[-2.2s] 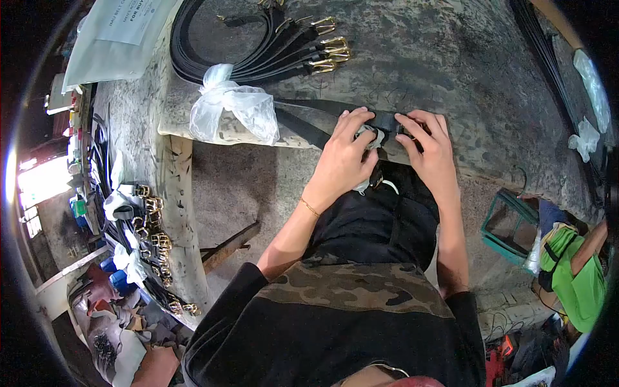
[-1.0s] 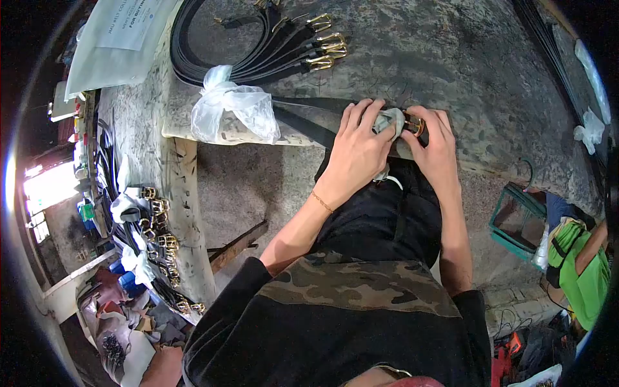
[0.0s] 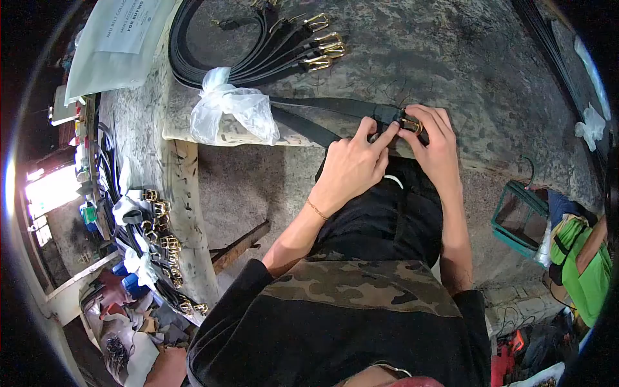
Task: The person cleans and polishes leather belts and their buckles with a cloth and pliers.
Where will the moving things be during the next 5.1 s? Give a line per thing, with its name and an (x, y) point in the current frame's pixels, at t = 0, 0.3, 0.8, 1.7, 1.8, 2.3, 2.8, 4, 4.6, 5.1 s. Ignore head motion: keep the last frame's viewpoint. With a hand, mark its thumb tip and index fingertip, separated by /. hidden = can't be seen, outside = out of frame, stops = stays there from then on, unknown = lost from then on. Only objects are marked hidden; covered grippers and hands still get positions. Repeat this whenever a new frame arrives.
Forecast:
black belt with gold buckle: (339, 105) (339, 106) (339, 107) (327, 94) (327, 94) stops
curved green incense coil piece: (531, 164) (531, 164) (531, 164) (531, 164) (531, 164) (531, 164) (534, 166) (547, 165) (494, 122) (480, 113)
left hand: (383, 152)/(393, 126) (385, 152)/(395, 128) (385, 140)/(383, 132) (404, 100)/(399, 87) (404, 100)/(398, 86) (398, 98)/(394, 93) (400, 102)/(397, 99) (392, 103)/(393, 95) (403, 104)/(397, 90) (397, 98)/(395, 93)
right hand: (405, 132)/(411, 112) (404, 134)/(410, 114) (417, 120)/(420, 107) (426, 120)/(430, 108) (457, 129)/(463, 114) (545, 173)/(550, 161) (531, 169)/(536, 160) (546, 180)/(546, 171) (498, 127)/(491, 117) (482, 124)/(477, 116)

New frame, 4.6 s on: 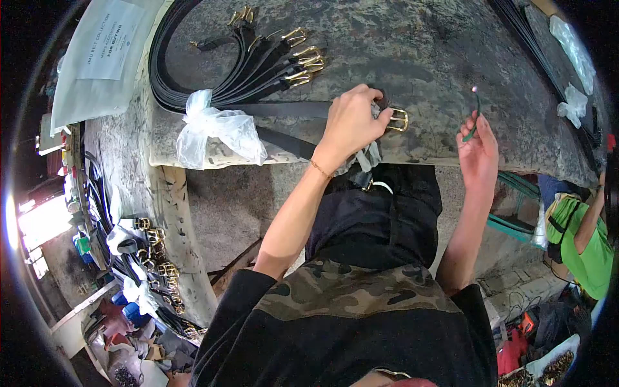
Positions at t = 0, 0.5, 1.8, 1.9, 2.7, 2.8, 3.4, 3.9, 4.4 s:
grey cloth: (367, 155) (365, 153) (360, 156) (360, 157) (351, 167) (351, 167) (351, 167) (353, 168) (358, 160)
curved green incense coil piece: (476, 118) (461, 111) (396, 114) (396, 114) (398, 122) (398, 122) (397, 122) (412, 118) (414, 114)
left hand: (386, 111)/(379, 98) (379, 106)/(376, 101) (371, 111)/(370, 107) (371, 111)/(370, 108) (370, 129)/(367, 109) (369, 128)/(366, 109) (369, 128)/(367, 109) (368, 125)/(375, 109) (361, 115)/(358, 111)
right hand: (481, 123)/(473, 114) (464, 121)/(459, 115) (398, 122)/(403, 127) (397, 122)/(402, 128) (406, 124)/(411, 131) (405, 126)/(410, 133) (400, 126)/(406, 135) (416, 119)/(420, 129) (419, 118)/(422, 126)

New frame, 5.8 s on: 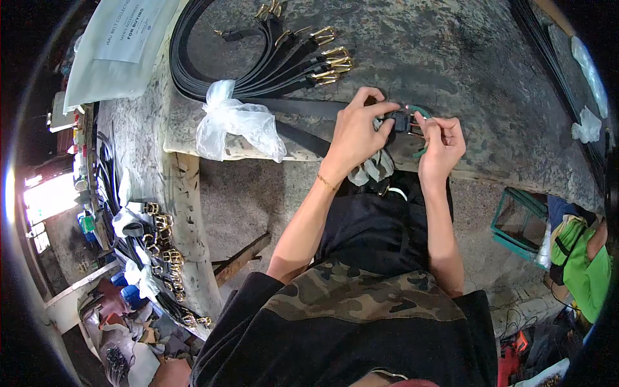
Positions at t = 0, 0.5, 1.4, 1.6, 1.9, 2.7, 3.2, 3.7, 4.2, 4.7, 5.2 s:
grey cloth: (374, 166) (379, 165) (385, 161) (385, 161) (373, 167) (376, 166) (376, 166) (376, 166) (378, 162) (399, 144) (382, 156)
curved green incense coil piece: (425, 115) (425, 114) (407, 117) (406, 116) (423, 113) (406, 116) (401, 115) (404, 115) (408, 112) (431, 113) (433, 111)
left hand: (386, 121)/(393, 107) (381, 113)/(380, 110) (375, 114)/(377, 109) (374, 114)/(377, 109) (384, 120)/(382, 102) (381, 115)/(380, 110) (381, 115)/(380, 110) (381, 115)/(380, 110) (378, 112)/(375, 107) (385, 134)/(398, 111) (364, 147)/(384, 123)
right hand: (428, 118)/(431, 126) (429, 118)/(431, 125) (412, 121)/(416, 127) (410, 122)/(415, 126) (426, 118)/(428, 123) (410, 123)/(415, 129) (406, 122)/(412, 131) (408, 122)/(412, 125) (415, 121)/(419, 126) (435, 117)/(435, 121) (437, 116)/(436, 121)

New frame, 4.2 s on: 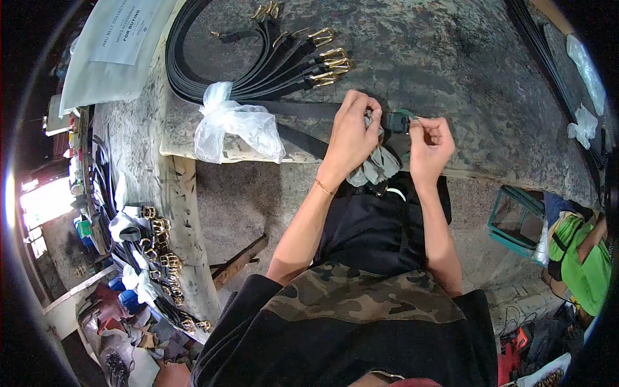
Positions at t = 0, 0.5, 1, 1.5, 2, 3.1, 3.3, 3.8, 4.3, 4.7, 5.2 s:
grey cloth: (377, 163) (398, 145) (381, 157) (380, 155) (382, 157) (390, 123) (408, 137) (403, 132) stops
black belt with gold buckle: (319, 110) (323, 107) (320, 109) (328, 108) (335, 109) stops
curved green incense coil piece: (406, 113) (430, 114) (433, 113) (441, 112) (441, 112) (448, 129) (504, 146) (520, 191) (532, 201) (533, 182) (532, 179)
left hand: (377, 113)/(374, 109) (383, 135)/(396, 112) (363, 148)/(383, 125) (363, 152)/(370, 140) (374, 153)/(388, 125) (393, 146)/(399, 126) (394, 151)/(406, 132) (396, 145)/(410, 128) stops
right hand: (413, 122)/(417, 127) (434, 117)/(433, 122) (436, 117)/(434, 121) (442, 117)/(440, 122) (444, 115)/(440, 121) (457, 111)/(455, 118) (510, 151)/(506, 148) (518, 195)/(518, 196) (534, 204)/(537, 193) (533, 175)/(536, 170) (532, 172)/(536, 164)

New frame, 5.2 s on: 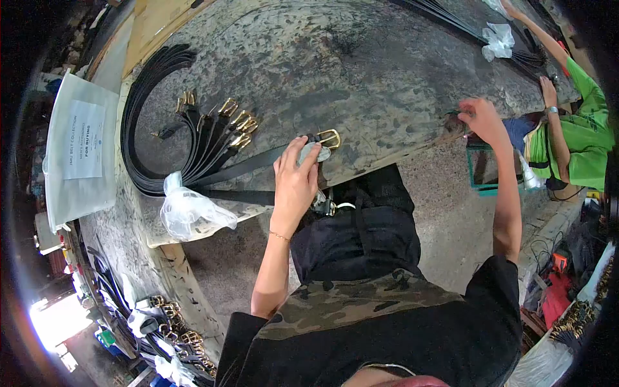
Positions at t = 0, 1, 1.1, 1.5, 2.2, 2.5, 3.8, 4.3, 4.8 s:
grey cloth: (314, 152) (295, 258) (299, 255) (312, 224) (306, 141) (302, 139) (302, 141) (289, 181) (286, 179)
black belt with gold buckle: (256, 163) (268, 165) (267, 168) (263, 168) (250, 171) (249, 171) (240, 175) (240, 180) (236, 182)
black belt with gold buckle: (248, 196) (248, 196) (260, 199) (261, 182) (244, 178) (243, 178) (234, 181) (233, 187) (229, 189)
left hand: (312, 166)/(318, 147) (293, 212)/(292, 219) (298, 208)/(297, 213) (300, 180)/(308, 191) (305, 159)/(301, 135) (297, 159)/(299, 142) (298, 147)/(297, 137) (299, 144)/(298, 142) (287, 140)/(289, 141)
right hand: (461, 116)/(462, 106) (324, 152)/(318, 145) (326, 153)/(319, 148) (325, 146)/(317, 143) (324, 139)/(315, 134) (324, 137)/(314, 131) (321, 143)/(317, 141) (321, 144)/(314, 139) (315, 143)/(310, 135)

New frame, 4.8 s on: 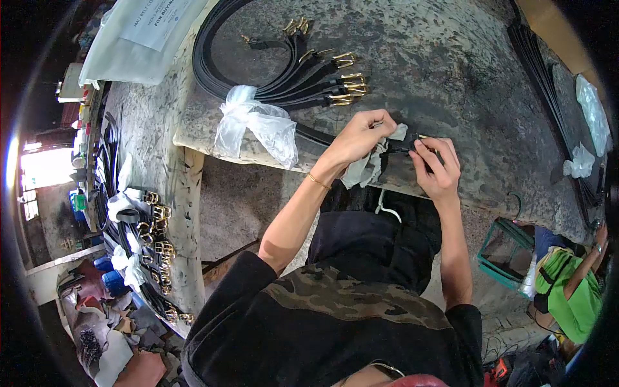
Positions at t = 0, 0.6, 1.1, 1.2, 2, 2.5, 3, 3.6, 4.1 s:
grey cloth: (368, 163) (365, 169) (370, 157) (370, 157) (371, 153) hidden hidden (364, 248) hidden
black belt with gold buckle: (318, 135) (320, 136) (316, 135) (316, 134) (318, 136) (316, 139) (360, 149) (360, 149) (366, 152)
black belt with gold buckle: (314, 140) (316, 141) (313, 140) (313, 139) (315, 142) (314, 145) (360, 155) (360, 155) (368, 158)
left hand: (391, 129)/(391, 131) (399, 141)/(396, 139) (387, 124)/(390, 127) (387, 121)/(392, 123) (382, 119)/(388, 108) (382, 159)/(378, 151) (399, 330)/(436, 353) (393, 252)/(409, 240) (343, 159)/(348, 149)
right hand: (414, 150)/(418, 142) (412, 155)/(417, 148) (413, 153)/(418, 145) (414, 153)/(418, 145) (412, 154)/(417, 148) (409, 151)/(415, 138) (426, 144)/(428, 133) (434, 133)/(435, 128) (345, 102)/(349, 97)

